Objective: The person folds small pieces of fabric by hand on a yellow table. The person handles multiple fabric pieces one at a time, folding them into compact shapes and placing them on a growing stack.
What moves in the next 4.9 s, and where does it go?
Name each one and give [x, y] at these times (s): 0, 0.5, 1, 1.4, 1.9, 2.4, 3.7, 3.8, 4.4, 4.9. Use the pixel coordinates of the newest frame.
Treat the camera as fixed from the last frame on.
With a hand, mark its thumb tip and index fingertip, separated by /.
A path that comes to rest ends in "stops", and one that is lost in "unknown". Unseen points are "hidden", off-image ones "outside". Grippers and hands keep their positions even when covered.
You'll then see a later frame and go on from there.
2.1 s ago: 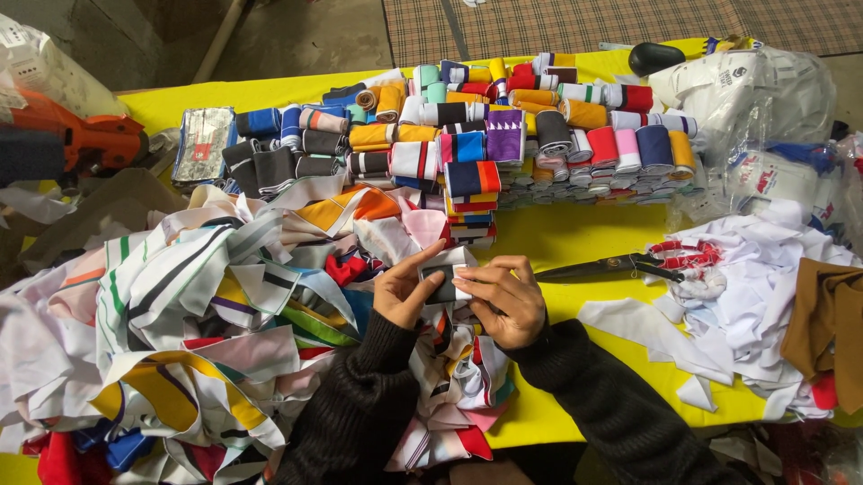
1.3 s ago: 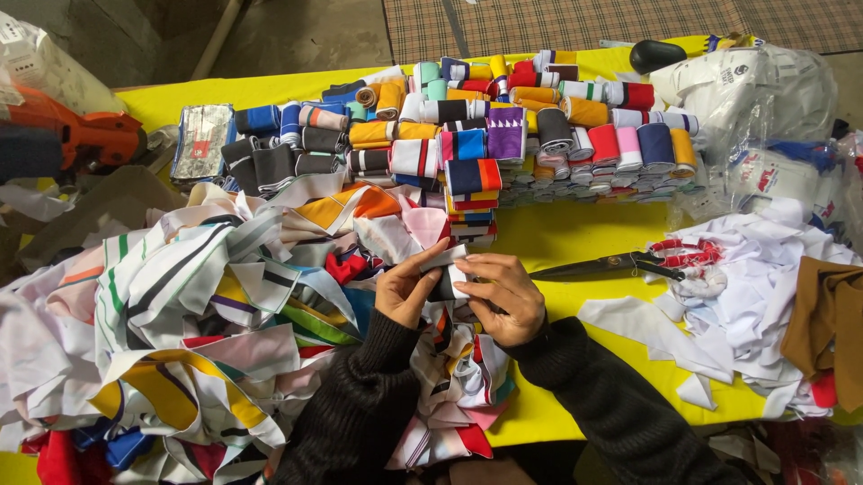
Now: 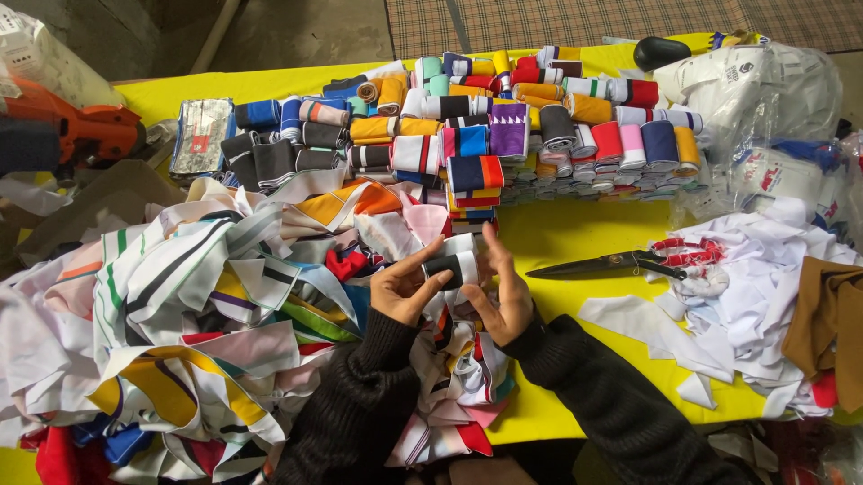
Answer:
left hand: [449, 275]/[437, 236] [448, 273]/[458, 247] [461, 280]/[455, 243] [450, 273]/[439, 237] [444, 277]/[448, 248] [467, 293]/[466, 245] [443, 266]/[445, 233] [445, 268]/[447, 235] [459, 286]/[455, 244] [460, 278]/[455, 241]
right hand: [467, 286]/[486, 234] [486, 270]/[483, 255] [472, 276]/[477, 261] [466, 285]/[455, 286] [461, 296]/[449, 297] [471, 281]/[463, 270] [467, 284]/[456, 272] [470, 283]/[460, 274] [484, 275]/[483, 264] [473, 275]/[484, 258]

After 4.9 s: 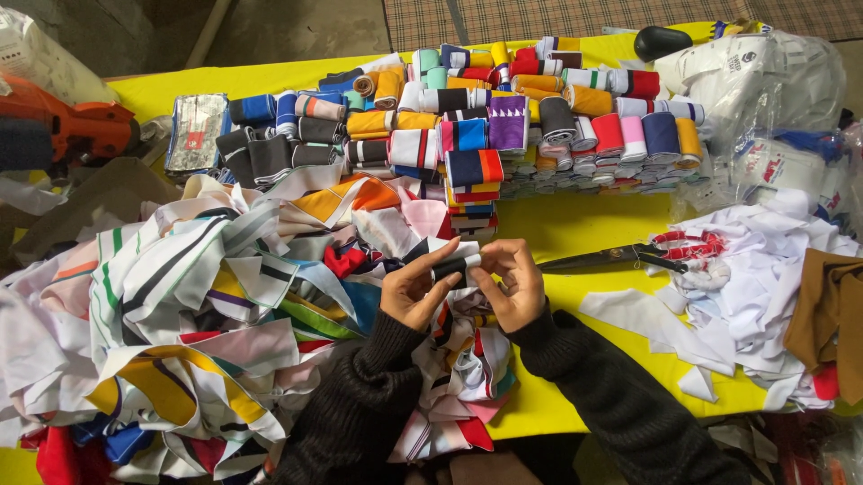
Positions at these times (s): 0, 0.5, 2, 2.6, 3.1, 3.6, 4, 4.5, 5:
left hand: [460, 272]/[455, 235] [458, 272]/[452, 233] [456, 272]/[453, 234] [450, 272]/[438, 228] [447, 261]/[438, 224] [470, 288]/[459, 242] [462, 275]/[450, 230] [457, 266]/[451, 227] [440, 262]/[426, 225]
right hand: [473, 269]/[484, 252] [469, 277]/[491, 244] [471, 272]/[485, 249] [468, 271]/[483, 248] [463, 283]/[455, 275] [474, 271]/[474, 254] [480, 263]/[487, 247] [474, 269]/[486, 253] [460, 287]/[460, 267]

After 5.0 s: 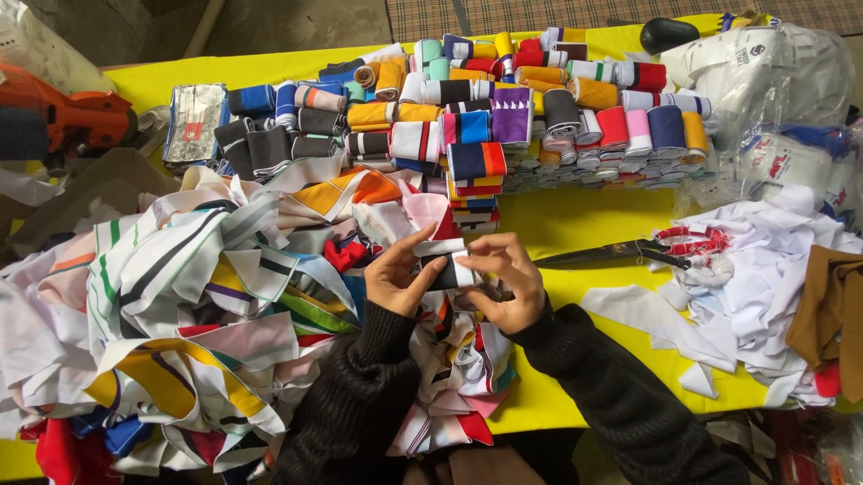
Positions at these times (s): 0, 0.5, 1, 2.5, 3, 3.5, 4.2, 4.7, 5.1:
black and white fabric strip: [446, 267] [458, 264] [458, 265] [456, 263] [465, 265] [465, 263] [420, 216] [424, 134] [427, 132]
left hand: [441, 258]/[426, 220] [458, 273]/[451, 231] [462, 270]/[455, 228] [463, 271]/[449, 223] [466, 281]/[447, 220] [468, 281]/[446, 219] [417, 222]/[404, 220] [421, 132]/[413, 127] [417, 135]/[415, 132]
right hand: [461, 283]/[461, 262] [470, 268]/[474, 259] [476, 266]/[489, 253] [473, 262]/[472, 250] [470, 270]/[470, 256] [467, 275]/[466, 258] [468, 270]/[471, 229] [460, 277]/[458, 260] [459, 277]/[457, 262]

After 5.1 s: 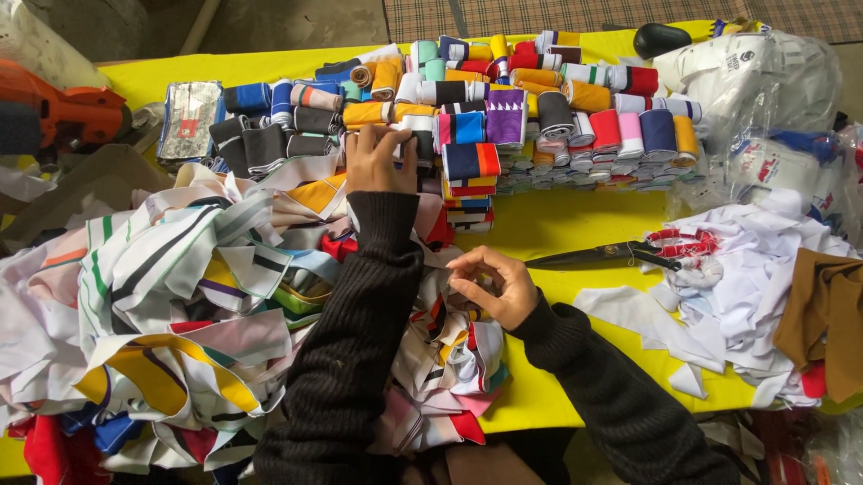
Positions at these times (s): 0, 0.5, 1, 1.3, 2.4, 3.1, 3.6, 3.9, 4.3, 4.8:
white fabric strip with orange and grey stripe: hidden hidden [433, 269] [473, 272] [492, 257] [462, 264] [473, 265] [463, 283] [461, 265] [465, 268]
left hand: [410, 140]/[408, 137] [412, 155]/[401, 134] [424, 245]/[419, 257] [442, 294]/[453, 275] [415, 244]/[434, 216] [456, 278]/[440, 264] [474, 320]/[451, 311] [453, 277]/[460, 289] [443, 270]/[447, 272] [427, 255]/[431, 257]
right hand: [451, 283]/[449, 268] [454, 275]/[451, 264] [448, 303]/[449, 301] [495, 265]/[487, 256] [536, 258]/[536, 255] [475, 271]/[481, 272] [483, 266]/[489, 254] [469, 281]/[477, 251] [450, 289]/[477, 260] [464, 277]/[495, 268]

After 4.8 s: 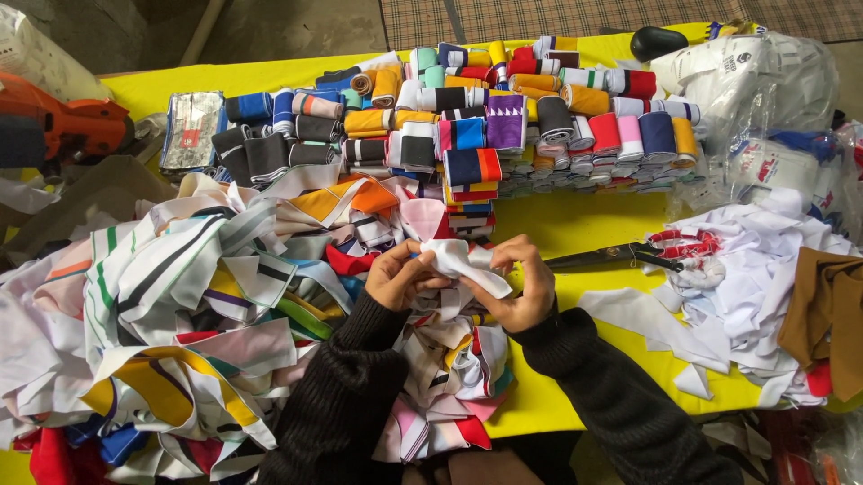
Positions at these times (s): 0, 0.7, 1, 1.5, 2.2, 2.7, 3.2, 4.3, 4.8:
white fabric strip with orange and grey stripe: [465, 267] [438, 273] [442, 274] [450, 264] [445, 264] [447, 268] [445, 268] [449, 262] [445, 268]
left hand: [427, 255]/[432, 256] [410, 249]/[411, 248] [417, 250]/[417, 248] [428, 258]/[418, 220] [448, 276]/[446, 223] [436, 271]/[447, 221] [429, 262]/[444, 221] [440, 260]/[450, 224] [433, 258]/[442, 222]
right hand: [464, 275]/[495, 265] [465, 283]/[459, 266] [457, 288]/[437, 290] [455, 298]/[439, 293] [457, 281]/[465, 267] [453, 293]/[456, 274] [459, 287]/[452, 283] [472, 255]/[474, 244] [449, 291]/[449, 259]

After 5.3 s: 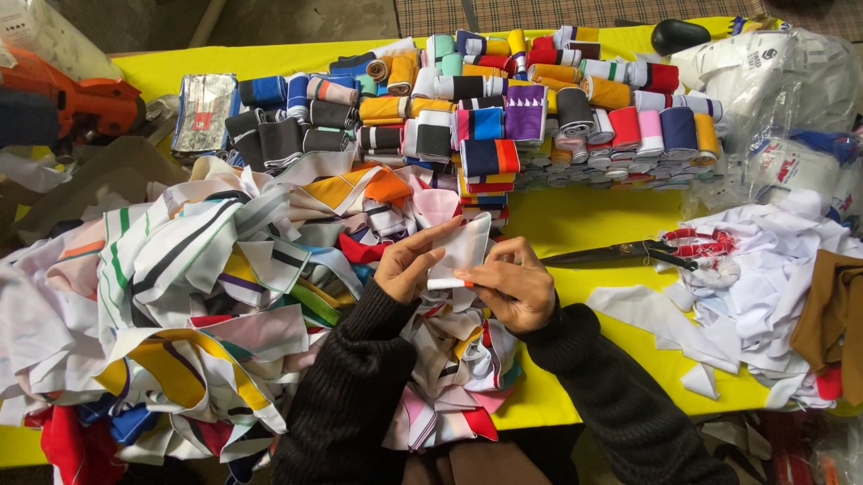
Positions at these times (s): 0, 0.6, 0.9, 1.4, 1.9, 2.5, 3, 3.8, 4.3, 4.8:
white fabric strip with orange and grey stripe: [460, 256] [471, 248] [469, 247] [471, 253] [483, 268] [496, 271] [454, 255] [456, 254] [470, 246] [467, 253]
left hand: [439, 250]/[452, 217] [477, 275]/[468, 219] [463, 257]/[461, 220] [468, 257]/[469, 222] [475, 283]/[476, 273] [469, 305]/[486, 273] [449, 261]/[444, 218] [447, 254]/[449, 213] [471, 262]/[472, 222] [459, 254]/[464, 222]
right hand: [467, 282]/[461, 277] [486, 252]/[483, 242] [482, 253]/[486, 239] [480, 256]/[496, 239] [495, 248]/[511, 219] [536, 240]/[531, 205] [481, 260]/[481, 221] [469, 280]/[459, 276] [482, 255]/[479, 249] [485, 252]/[486, 243]

